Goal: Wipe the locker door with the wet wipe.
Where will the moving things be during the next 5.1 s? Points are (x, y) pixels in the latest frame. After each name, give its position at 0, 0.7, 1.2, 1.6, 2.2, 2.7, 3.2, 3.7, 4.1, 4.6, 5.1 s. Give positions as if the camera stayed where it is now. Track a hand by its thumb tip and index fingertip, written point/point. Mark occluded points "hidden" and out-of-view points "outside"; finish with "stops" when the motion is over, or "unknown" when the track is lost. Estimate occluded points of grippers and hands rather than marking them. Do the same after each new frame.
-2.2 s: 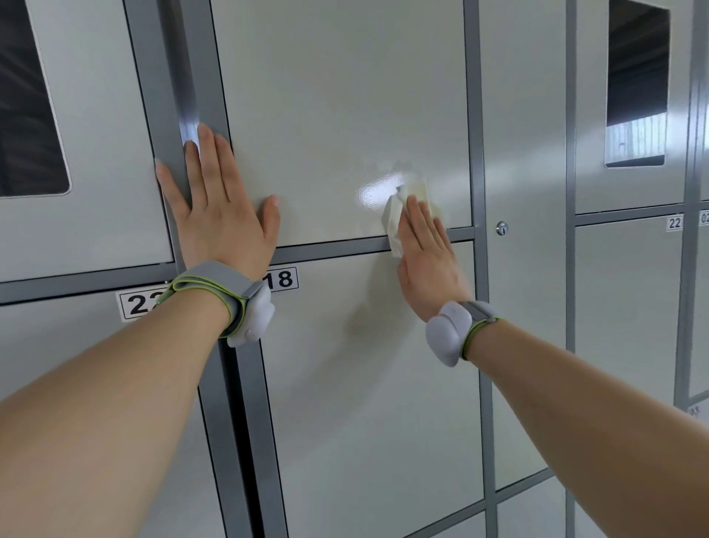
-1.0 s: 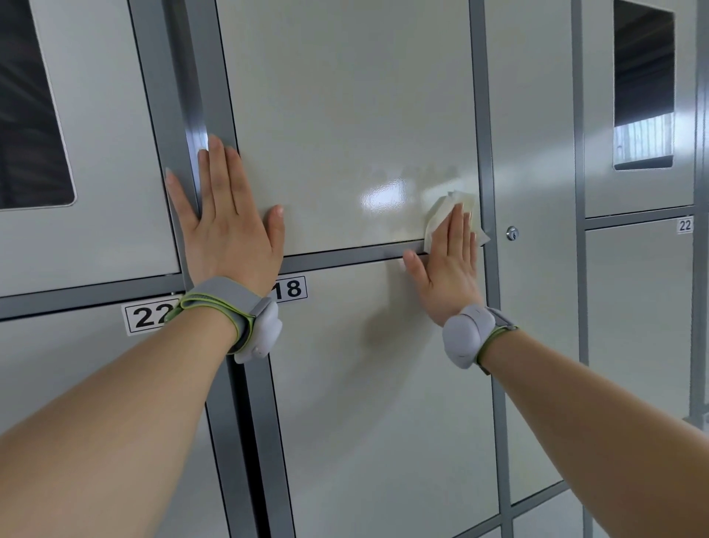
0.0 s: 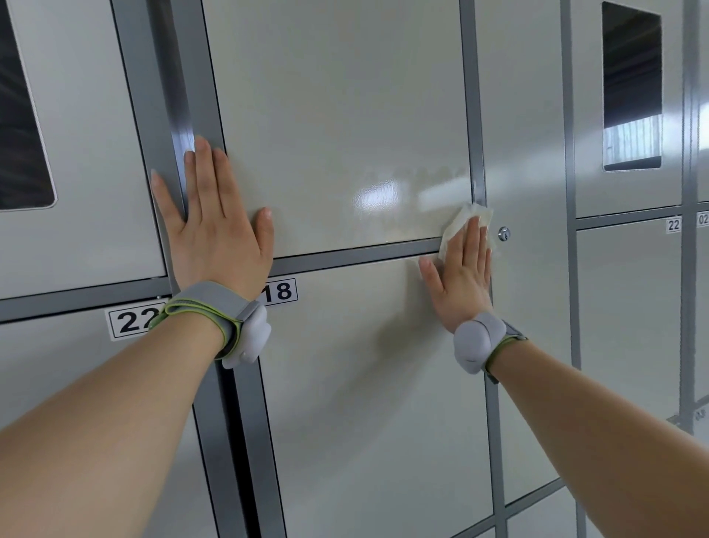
white wet wipe: (466, 231) (465, 234) (440, 240) (407, 264) (393, 257) (369, 263) (354, 262) (352, 267) (355, 265) (337, 259) (336, 261)
left hand: (259, 204)/(208, 149) (258, 205)/(209, 148) (258, 211)/(211, 150) (242, 238)/(218, 177) (241, 248)/(217, 190) (235, 248)/(217, 191) (234, 246)/(217, 192) (234, 247)/(208, 188) (228, 253)/(205, 194) (177, 253)/(147, 189) (175, 255)/(148, 193)
right hand: (421, 258)/(463, 219) (418, 257)/(459, 220) (389, 267)/(428, 227) (357, 306)/(390, 252) (350, 293)/(381, 243) (323, 311)/(354, 249) (318, 312)/(338, 251) (310, 319)/(334, 256) (301, 310)/(336, 253) (282, 302)/(316, 250) (278, 303)/(317, 250)

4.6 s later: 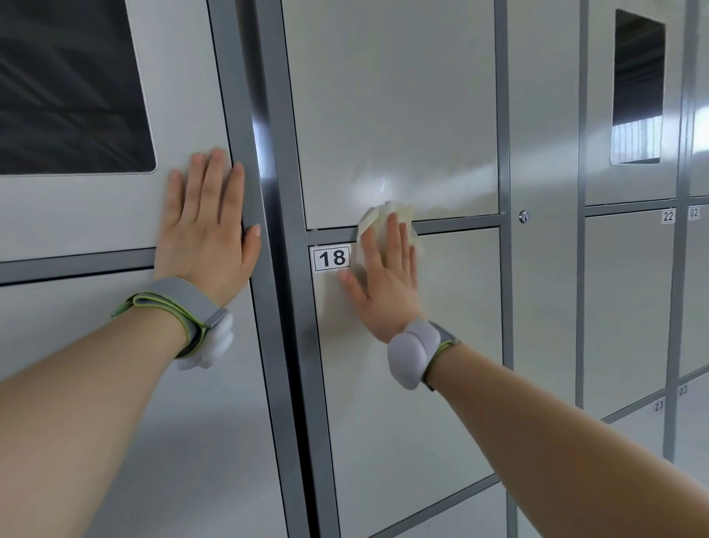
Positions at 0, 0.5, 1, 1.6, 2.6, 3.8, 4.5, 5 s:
white wet wipe: (385, 230) (385, 232) (344, 224) (321, 270) (349, 276) (421, 256) (438, 264) (454, 253)
left hand: (253, 218)/(229, 160) (251, 220)/(228, 165) (238, 215)/(229, 167) (238, 218)/(229, 168) (257, 242)/(232, 189) (304, 256)/(277, 208) (301, 255)/(275, 207) (310, 255)/(275, 214)
right hand: (338, 265)/(364, 222) (337, 265)/(363, 223) (300, 272)/(315, 223) (307, 327)/(304, 280) (319, 333)/(331, 281) (382, 288)/(400, 247) (403, 293)/(417, 256) (415, 274)/(434, 241)

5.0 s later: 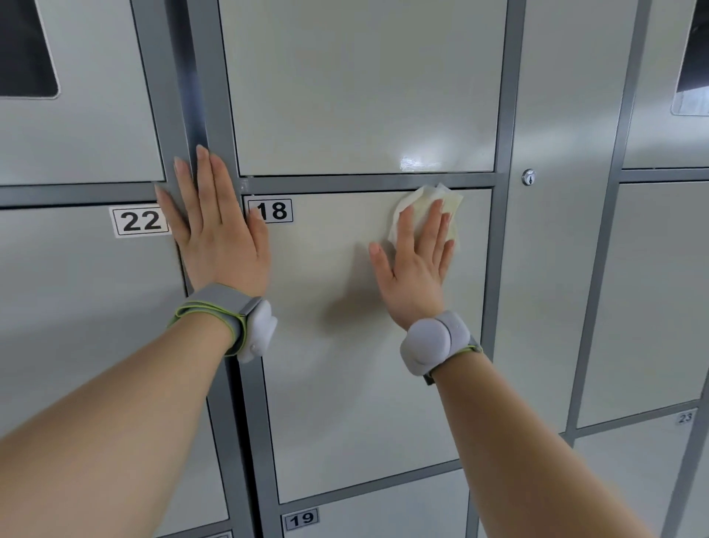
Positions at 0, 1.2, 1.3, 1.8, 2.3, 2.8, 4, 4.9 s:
white wet wipe: (424, 216) (469, 235) (471, 222) (477, 221) (478, 244) (468, 249) (406, 238) (377, 274)
left hand: (247, 207)/(206, 156) (249, 209)/(206, 160) (251, 209)/(206, 160) (247, 207)/(202, 157) (250, 208)/(207, 159) (249, 208)/(205, 159) (250, 211)/(210, 163) (240, 255)/(220, 199)
right hand: (370, 238)/(406, 201) (415, 262)/(453, 226) (417, 248)/(456, 211) (426, 249)/(460, 209) (427, 269)/(461, 230) (417, 276)/(444, 234) (359, 271)/(388, 228) (326, 312)/(367, 262)

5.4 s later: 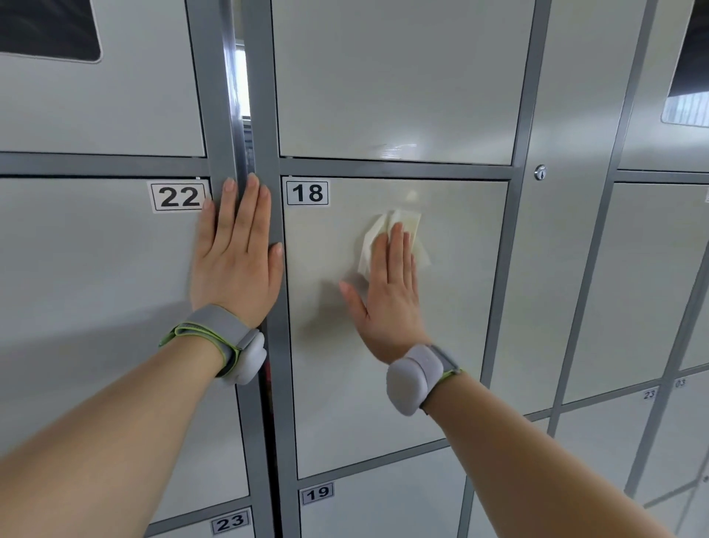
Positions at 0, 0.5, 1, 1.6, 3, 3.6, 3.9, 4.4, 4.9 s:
white wet wipe: (391, 242) (379, 234) (367, 242) (352, 258) (310, 263) (309, 259) (302, 308) (314, 304) (313, 298)
left hand: (274, 237)/(256, 181) (270, 239)/(256, 184) (262, 241)/(257, 186) (232, 251)/(210, 193) (225, 273)/(213, 215) (220, 285)/(213, 228) (216, 296)/(214, 241) (217, 309)/(215, 254) (218, 313)/(215, 257)
right hand: (343, 278)/(383, 231) (326, 272)/(371, 224) (320, 278)/(359, 231) (313, 295)/(342, 246) (267, 298)/(300, 248) (275, 297)/(296, 246) (278, 353)/(289, 296) (285, 343)/(297, 292) (278, 337)/(296, 286)

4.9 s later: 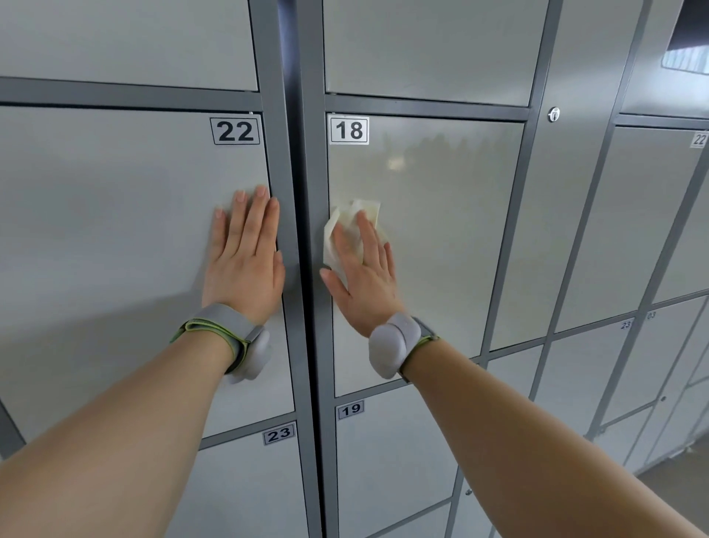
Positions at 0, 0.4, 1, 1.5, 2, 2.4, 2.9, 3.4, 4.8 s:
white wet wipe: (353, 232) (359, 232) (365, 229) (380, 227) (402, 228) (427, 244) (442, 254) (456, 257) (490, 248)
left hand: (270, 245)/(265, 193) (275, 248)/(266, 195) (280, 247)/(265, 195) (281, 245)/(264, 196) (291, 237)/(265, 193) (324, 224)/(304, 180) stops
right hand: (325, 267)/(336, 221) (327, 263)/(342, 220) (332, 246)/(354, 211) (346, 241)/(372, 209) (368, 241)/(394, 211) (395, 254)/(418, 227) (414, 264)/(438, 239) (429, 265)/(454, 242) (460, 255)/(490, 237)

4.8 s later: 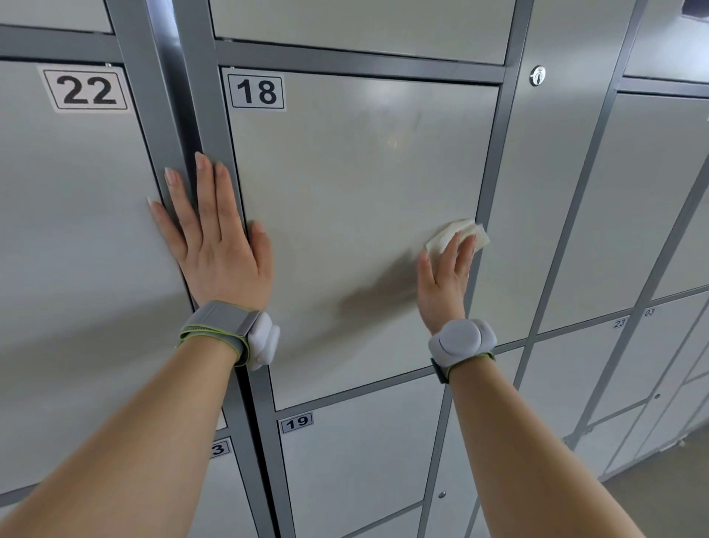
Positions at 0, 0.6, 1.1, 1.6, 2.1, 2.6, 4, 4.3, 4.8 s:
white wet wipe: (456, 242) (440, 278) (399, 278) (373, 291) (352, 295) (316, 300) (288, 284) (288, 316) (296, 316)
left hand: (242, 216)/(208, 163) (244, 219)/(209, 162) (245, 226)/(213, 166) (209, 248)/(164, 197) (211, 256)/(170, 200) (184, 264)/(144, 207) (185, 273)/(150, 217) (184, 277)/(152, 221) (193, 283)/(157, 228)
right hand: (420, 250)/(458, 228) (400, 276)/(444, 262) (354, 286)/(397, 258) (325, 300)/(367, 269) (299, 307)/(343, 270) (265, 325)/(307, 279) (240, 318)/(272, 271) (235, 343)/(274, 296) (253, 343)/(283, 298)

